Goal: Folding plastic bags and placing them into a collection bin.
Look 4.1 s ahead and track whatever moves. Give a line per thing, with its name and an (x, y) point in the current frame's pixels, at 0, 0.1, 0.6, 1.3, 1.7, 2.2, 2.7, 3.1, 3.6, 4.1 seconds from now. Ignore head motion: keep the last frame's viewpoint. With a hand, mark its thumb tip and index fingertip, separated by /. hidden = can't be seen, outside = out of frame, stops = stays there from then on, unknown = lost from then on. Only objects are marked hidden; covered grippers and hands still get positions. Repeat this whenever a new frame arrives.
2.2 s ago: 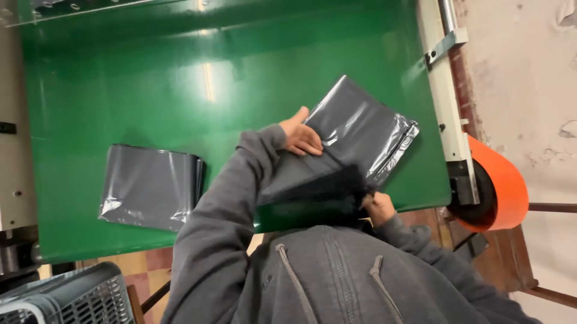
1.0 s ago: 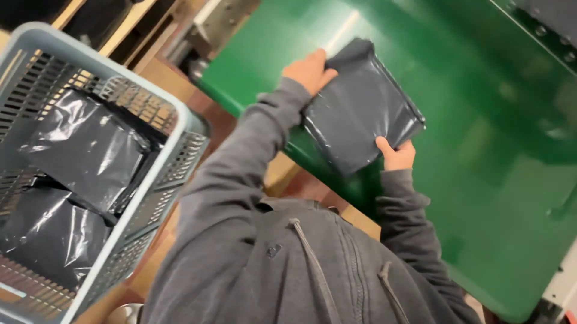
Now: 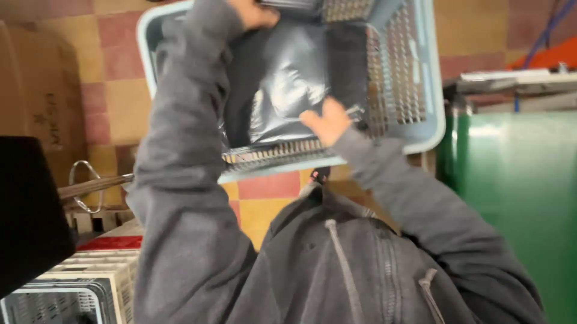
black plastic bag stack: (279, 81) (251, 96) (243, 110) (249, 67) (249, 67) (249, 67) (249, 67) (249, 67) hidden hidden
left hand: (261, 37)/(249, 18) (246, 50)/(236, 33) (244, 78)/(229, 50) (404, 205)/(418, 192) (437, 263)/(434, 259) (428, 237)/(418, 237) (424, 214)/(415, 217) (406, 205)/(399, 198) outside outside
right hand: (305, 122)/(309, 108) (272, 127)/(272, 112) (258, 142)/(266, 127) (416, 303)/(413, 294) outside outside outside outside outside (546, 266)/(537, 266)

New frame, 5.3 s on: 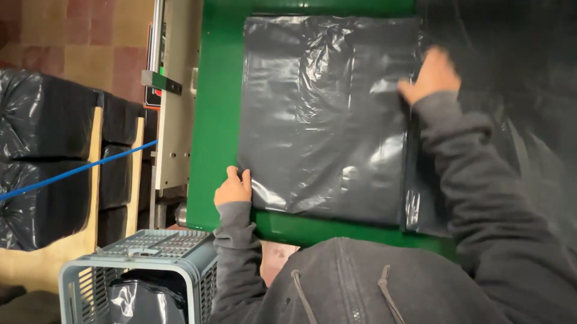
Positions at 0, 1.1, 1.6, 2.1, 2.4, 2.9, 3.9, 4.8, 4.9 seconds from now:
black plastic bag stack: (326, 117) (316, 193) (316, 212) (305, 191) (312, 209) (304, 199) stops
black plastic bag stack: (509, 117) (509, 117) (509, 117) (509, 117) (487, 140) (489, 166) (471, 119) (491, 161) (487, 159)
left hand: (246, 173)/(235, 175) (238, 135)/(231, 125) (296, 256)/(291, 245) (270, 190)/(259, 186) (380, 222)/(362, 208) (419, 243)/(408, 239) (547, 124)/(547, 106) (443, 212)/(442, 200) (435, 219)/(430, 212)
right hand: (402, 81)/(425, 55) (368, 221)/(357, 211) (299, 253)/(291, 239) (401, 218)/(401, 210) outside outside (570, 37)/outside (508, 236)/(519, 204) (472, 235)/(486, 205)

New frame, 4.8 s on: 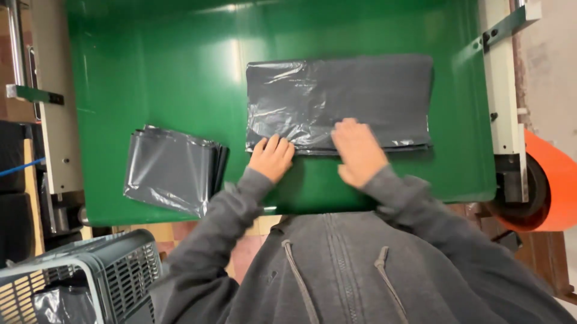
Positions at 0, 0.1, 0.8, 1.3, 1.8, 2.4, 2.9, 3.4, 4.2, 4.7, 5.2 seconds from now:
black plastic bag stack: (174, 171) (174, 171) (174, 171) (174, 171) (158, 127) hidden hidden hidden hidden hidden hidden
black plastic bag stack: (339, 105) (338, 104) (362, 119) (334, 126) (229, 138) (57, 288) (117, 275) (102, 304) (63, 309) stops
left hand: (293, 155)/(288, 144) (295, 164)/(290, 159) (315, 121)/(302, 123) (234, 177)/(223, 166) (170, 145)/(151, 141) outside (58, 287)/(55, 296) (34, 298)/(21, 307) (221, 210)/(224, 207) (224, 207)/(223, 206) (196, 210)/(206, 210)
right hand: (345, 163)/(337, 130) (319, 169)/(312, 138) (395, 144)/(386, 145) (345, 143)/(348, 127) (230, 159)/(237, 148) (60, 278)/(54, 265) (110, 283)/(117, 262) (122, 262)/(134, 250) (356, 203)/(352, 202) (353, 202)/(351, 196) (361, 203)/(348, 199)

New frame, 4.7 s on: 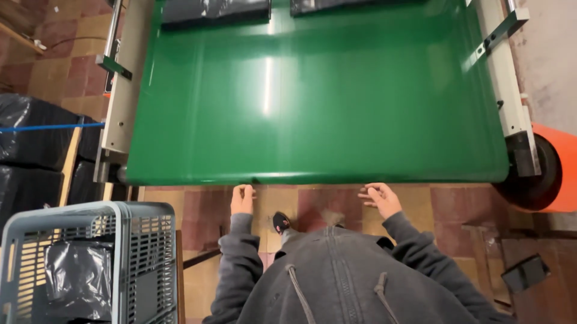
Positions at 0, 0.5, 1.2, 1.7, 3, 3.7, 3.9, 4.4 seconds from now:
black plastic bag stack: (216, 11) (216, 11) (216, 122) (233, 65) (239, 86) (223, 103) (216, 100) (233, 128)
black plastic bag stack: (347, 5) (347, 5) (372, 108) (315, 76) stops
left hand: (250, 184)/(249, 185) (225, 183)/(232, 188) (185, 231)/(180, 220) (176, 13)/(176, 10) (180, 87)/(168, 81) (166, 92)/(168, 95) (192, 150)/(181, 134) (225, 132)/(233, 140)
right hand: (370, 188)/(368, 184) (378, 185)/(366, 184) (411, 219)/(399, 213) (288, 102)/(294, 96) (273, 33)/(278, 20) (264, 121)/(254, 120) (267, 131)/(260, 123) (257, 173)/(246, 167)

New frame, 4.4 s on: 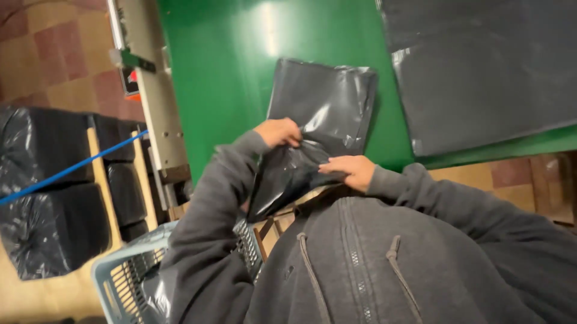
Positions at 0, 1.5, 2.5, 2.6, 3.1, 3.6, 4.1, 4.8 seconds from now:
black plastic bag stack: (314, 131) (294, 140) stops
black plastic bag stack: (487, 72) outside outside outside (525, 3) (532, 33) (541, 31) (474, 103)
left hand: (294, 130)/(301, 135) (392, 45)/(396, 46) (491, 6)/outside outside (339, 28)/(347, 31) (456, 132)/(449, 130) (451, 22)/(435, 56) (418, 118)/(390, 103)
right hand: (342, 173)/(327, 168) outside outside outside (560, 40)/(549, 36) (480, 121)/(476, 96) (548, 82)/(542, 78) (486, 78)/(481, 61)

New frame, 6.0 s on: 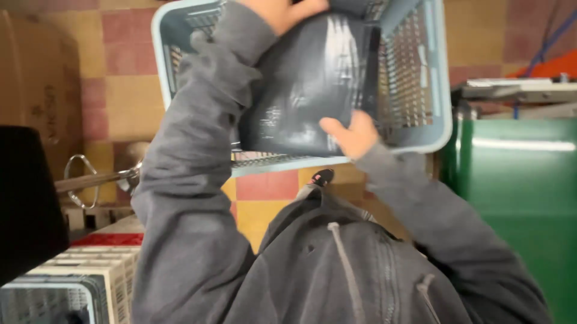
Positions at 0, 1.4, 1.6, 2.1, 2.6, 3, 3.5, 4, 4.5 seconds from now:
black plastic bag stack: (307, 86) (248, 97) (244, 70) (244, 70) (244, 70) (244, 70) (244, 70) hidden hidden
black plastic bag stack: hidden hidden hidden outside outside outside (535, 274) outside outside
right hand: (330, 126)/(330, 127) (266, 147)/(257, 140) (373, 164)/(367, 154) outside/(400, 319) outside outside outside outside (499, 276)/(503, 280)

